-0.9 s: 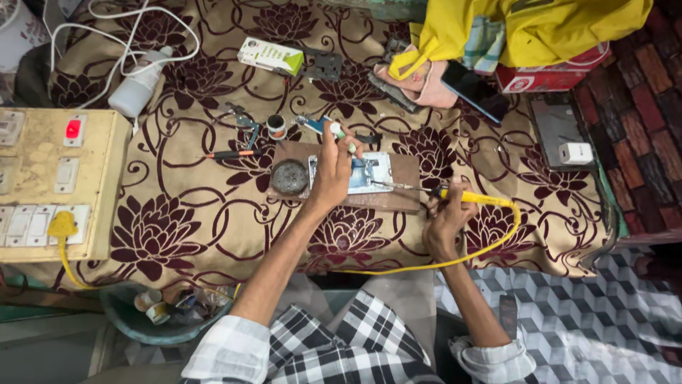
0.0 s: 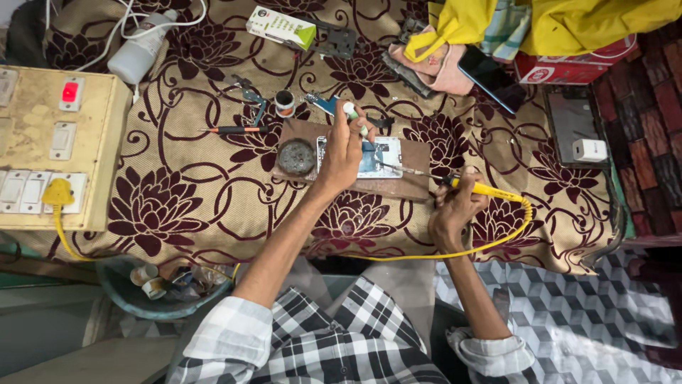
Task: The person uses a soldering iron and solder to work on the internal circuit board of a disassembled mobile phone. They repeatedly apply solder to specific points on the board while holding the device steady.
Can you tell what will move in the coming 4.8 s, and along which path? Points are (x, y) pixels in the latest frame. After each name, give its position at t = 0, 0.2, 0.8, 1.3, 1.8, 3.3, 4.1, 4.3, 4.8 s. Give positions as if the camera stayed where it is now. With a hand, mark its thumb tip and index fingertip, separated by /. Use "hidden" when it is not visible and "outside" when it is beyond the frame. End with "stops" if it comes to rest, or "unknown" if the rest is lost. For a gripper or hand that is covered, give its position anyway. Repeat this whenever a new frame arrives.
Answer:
yellow soldering iron: (458, 183) (457, 183) (460, 189) (456, 185) (454, 185) (463, 186) (481, 187) (471, 194) (448, 199)
green screwdriver with white cap: (359, 125) (360, 126) (358, 129) (363, 130) (363, 132) (362, 129) (257, 186) (270, 175) (274, 177)
left hand: (357, 115)/(362, 117) (359, 117)/(363, 118) (358, 121)/(361, 117) (362, 123)/(365, 125) (363, 126)/(365, 126) (360, 120)/(362, 118) (307, 191)/(260, 157) (322, 189)/(274, 155) (324, 187)/(283, 159)
right hand: (469, 170)/(459, 182) (469, 168)/(459, 181) (470, 174)/(461, 177) (470, 174)/(460, 184) (466, 173)/(454, 183) (480, 178)/(462, 182) (505, 184)/(475, 195) (497, 188)/(465, 196) (462, 191)/(443, 190)

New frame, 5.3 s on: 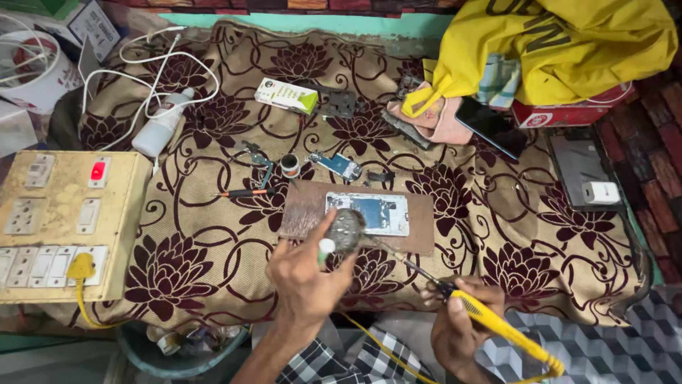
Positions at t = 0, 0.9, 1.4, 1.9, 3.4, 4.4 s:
yellow soldering iron: (459, 298) (467, 309) (469, 315) (476, 331) (468, 338) (493, 269)
green screwdriver with white cap: (323, 255) (359, 283) (366, 299) (366, 303) (355, 319) (306, 256)
round metal tin of tip cleaner: (344, 230) (375, 245) (381, 254) (384, 256) (370, 268) (321, 229)
left hand: (349, 240)/(327, 215) (373, 264)/(363, 227) (380, 268)/(375, 244) (381, 272)/(367, 242) (374, 283)/(354, 261) (338, 239)/(301, 215)
right hand: (456, 299)/(467, 287) (468, 311)/(464, 301) (466, 307)/(472, 292) (486, 322)/(474, 319) (482, 335)/(470, 332) (509, 273)/(494, 264)

